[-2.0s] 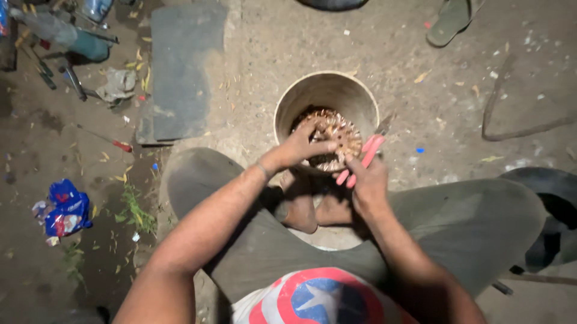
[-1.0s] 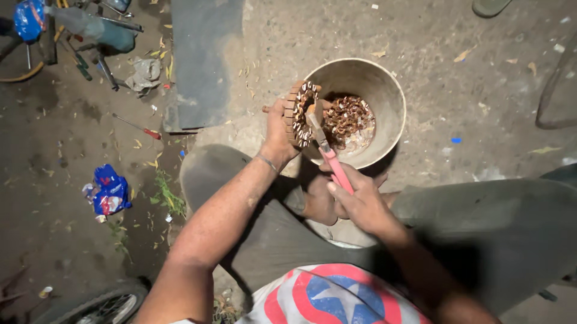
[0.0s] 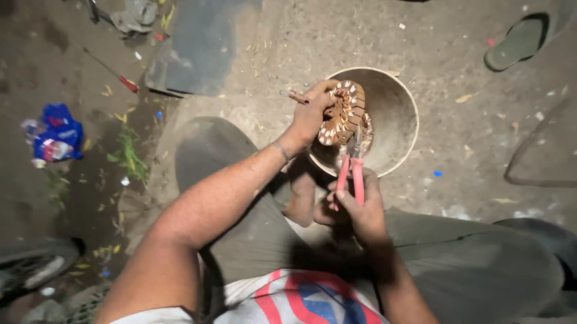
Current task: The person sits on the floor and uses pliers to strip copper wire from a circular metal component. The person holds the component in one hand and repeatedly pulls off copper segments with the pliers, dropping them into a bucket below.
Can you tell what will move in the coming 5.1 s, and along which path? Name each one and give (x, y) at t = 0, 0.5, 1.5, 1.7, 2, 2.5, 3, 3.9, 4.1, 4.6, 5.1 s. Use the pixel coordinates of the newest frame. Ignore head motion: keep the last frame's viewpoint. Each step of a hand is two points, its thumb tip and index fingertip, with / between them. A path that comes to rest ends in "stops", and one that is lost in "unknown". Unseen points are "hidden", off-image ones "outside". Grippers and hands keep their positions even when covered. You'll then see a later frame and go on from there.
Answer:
round slotted metal stator with shaft: (343, 112) (345, 113) (326, 121) (319, 117) (317, 107) (318, 118) (319, 126) (362, 118) (336, 127) (332, 134) (325, 110)
pink-handled pliers: (352, 162) (358, 168) (375, 149) (378, 153) (337, 177) (332, 196) (339, 200) (386, 168) (370, 173) (366, 172) (364, 159)
left hand: (329, 98)/(339, 87) (339, 91)/(344, 88) (327, 101)/(333, 109) (313, 97)/(329, 95) (309, 88)/(331, 76) (314, 99)/(342, 84) (314, 116)/(338, 91) (314, 98)/(312, 81) (325, 96)/(336, 110) (338, 99)/(347, 112) (335, 91)/(336, 92)
right hand: (342, 191)/(350, 168) (336, 197)/(342, 183) (377, 174)/(393, 160) (363, 176)/(384, 181) (330, 214)/(317, 193) (347, 233)/(316, 222) (369, 227)/(338, 237) (371, 189)/(381, 173) (368, 194)/(375, 186) (374, 195)/(381, 187) (355, 190)/(362, 164)

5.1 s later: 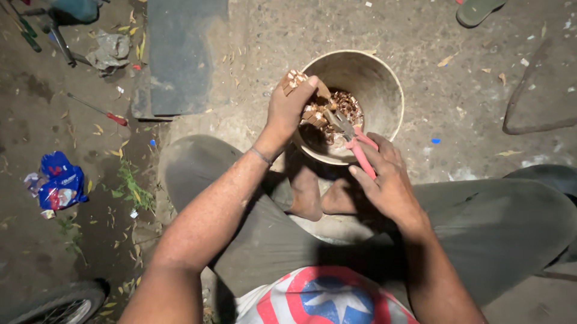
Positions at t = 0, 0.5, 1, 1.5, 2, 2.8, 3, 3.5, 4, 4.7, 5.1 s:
round slotted metal stator with shaft: (307, 100) (307, 94) (321, 103) (330, 106) (319, 101) (328, 120) (333, 116) (326, 105) (333, 106) (310, 97) (309, 93)
pink-handled pliers: (355, 140) (349, 141) (335, 176) (338, 175) (348, 160) (338, 182) (345, 179) (342, 165) (347, 183) (331, 161) (361, 152)
left hand: (312, 79)/(314, 81) (317, 85)/(292, 64) (309, 103)/(328, 73) (314, 89)/(336, 82) (324, 91)/(323, 78) (319, 110)/(340, 97) (317, 101)/(340, 94) (336, 102)/(325, 79) (314, 89)/(320, 98) (294, 84)/(304, 82) (287, 77)/(303, 73)
right hand: (354, 172)/(355, 145) (345, 168)/(349, 141) (335, 191)/(317, 182) (361, 228)/(333, 209) (346, 190)/(349, 162) (350, 233)/(336, 204) (365, 227)/(344, 206) (338, 202)/(338, 163) (353, 225)/(341, 208) (325, 195)/(321, 160) (350, 185)/(354, 152)

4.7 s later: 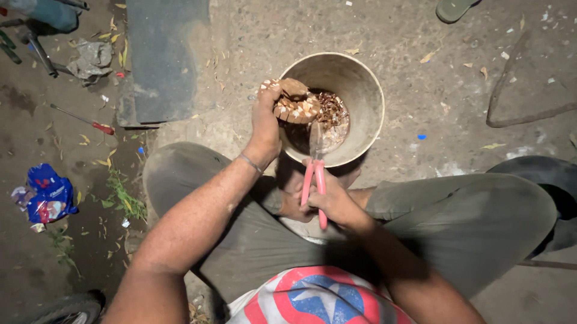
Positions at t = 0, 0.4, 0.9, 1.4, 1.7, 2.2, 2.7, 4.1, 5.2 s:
round slotted metal stator with shaft: (291, 101) (289, 97) (293, 106) (292, 117) (292, 111) (295, 112) (296, 119) (304, 120) (337, 97)
pink-handled pliers: (316, 164) (343, 154) (334, 145) (327, 150) (334, 148) (343, 118) (310, 173) (339, 160) (355, 161)
left hand: (274, 88)/(284, 85) (267, 81)/(283, 77) (278, 79)/(295, 87) (302, 91)/(302, 103) (307, 96)/(307, 98) (297, 85)/(299, 98) (288, 105)/(303, 96) (310, 103)/(316, 104) (282, 67)/(302, 72)
right hand: (311, 198)/(307, 163) (333, 188)/(337, 154) (336, 173)/(338, 151) (335, 179)/(333, 152) (336, 177)/(343, 142) (373, 137)/(380, 117) (304, 204)/(309, 192) (343, 190)/(341, 162) (340, 204)/(337, 180)

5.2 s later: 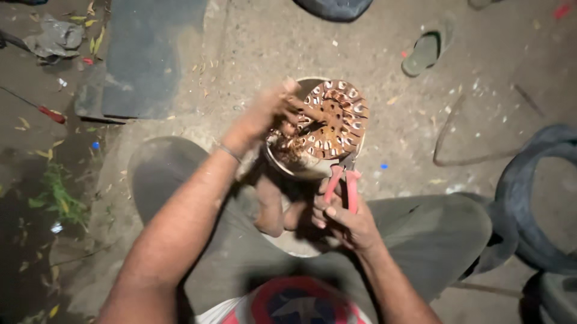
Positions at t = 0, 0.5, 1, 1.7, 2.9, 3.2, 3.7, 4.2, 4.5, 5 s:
round slotted metal stator with shaft: (332, 120) (317, 121) (304, 123) (298, 120) (286, 125) (296, 124) (278, 126) (274, 117) (274, 119) (280, 121)
pink-handled pliers: (345, 176) (340, 174) (342, 163) (339, 164) (303, 172) (318, 172) (320, 166) (300, 178) (304, 173) (298, 177)
left hand: (290, 85)/(301, 93) (312, 106)/(314, 97) (301, 110)/(296, 105) (297, 108)/(292, 92) (270, 105)/(278, 96) (284, 108)/(285, 92) (267, 112)/(275, 102) (264, 100)/(274, 81) (263, 101)/(272, 81) (266, 106)/(273, 84)
right hand: (330, 212)/(326, 191) (322, 190)/(332, 179) (342, 174)/(356, 162) (347, 185)/(360, 164) (300, 205)/(298, 181) (313, 189)/(309, 181) (319, 194)/(319, 168) (308, 214)/(299, 206) (302, 206)/(292, 182) (301, 205)/(286, 186)

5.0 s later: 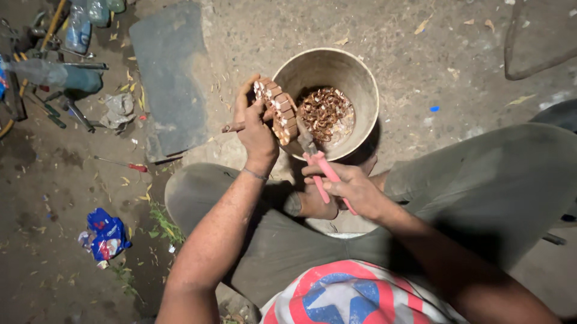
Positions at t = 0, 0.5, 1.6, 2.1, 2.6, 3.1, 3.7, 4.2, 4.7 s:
round slotted metal stator with shaft: (278, 111) (290, 114) (277, 119) (296, 123) (270, 116) (284, 121) (296, 116) (302, 117) (298, 107)
pink-handled pliers: (316, 159) (324, 160) (348, 133) (330, 146) (320, 154) (322, 152) (323, 155) (329, 155) (335, 152)
left hand: (257, 103)/(256, 78) (271, 105)/(269, 78) (265, 100)/(270, 91) (282, 110)/(289, 96) (258, 98)/(277, 84) (270, 103)/(281, 93) (280, 108)/(285, 94) (285, 106)/(296, 93) (279, 87)/(285, 82)
right hand: (326, 186)/(308, 171) (327, 194)/(310, 187) (350, 162)/(342, 146) (338, 179)/(329, 161) (330, 187)/(320, 159) (326, 184)/(321, 168) (326, 184)/(316, 172) (325, 196)/(331, 193) (327, 181)/(328, 175)

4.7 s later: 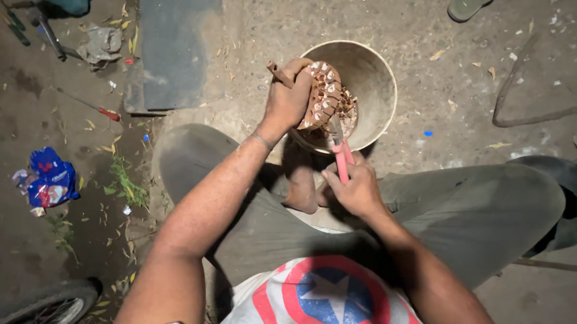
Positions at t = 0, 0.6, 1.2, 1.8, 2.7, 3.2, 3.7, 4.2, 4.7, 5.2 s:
round slotted metal stator with shaft: (319, 95) (304, 96) (296, 95) (315, 103) (308, 103) (321, 107) (325, 99) (296, 115) (314, 110) (299, 98)
pink-handled pliers: (341, 148) (347, 131) (324, 162) (329, 158) (324, 158) (334, 163) (341, 149) (359, 134) (334, 153) (343, 148)
left hand: (309, 69)/(313, 66) (292, 67)/(302, 64) (287, 75)/(308, 53) (303, 85)/(315, 64) (296, 90)/(312, 66) (309, 93)/(317, 64) (309, 86)/(323, 57) (294, 97)/(295, 79) (302, 92)/(312, 77) (287, 84)/(295, 64)
right hand: (326, 175)/(328, 169) (355, 164)/(354, 138) (334, 196)/(307, 189) (318, 184)/(320, 177) (320, 191)/(309, 195) (328, 206)/(312, 196) (332, 172)/(330, 162) (358, 166)/(358, 141) (332, 178)/(320, 169) (338, 178)/(326, 158)

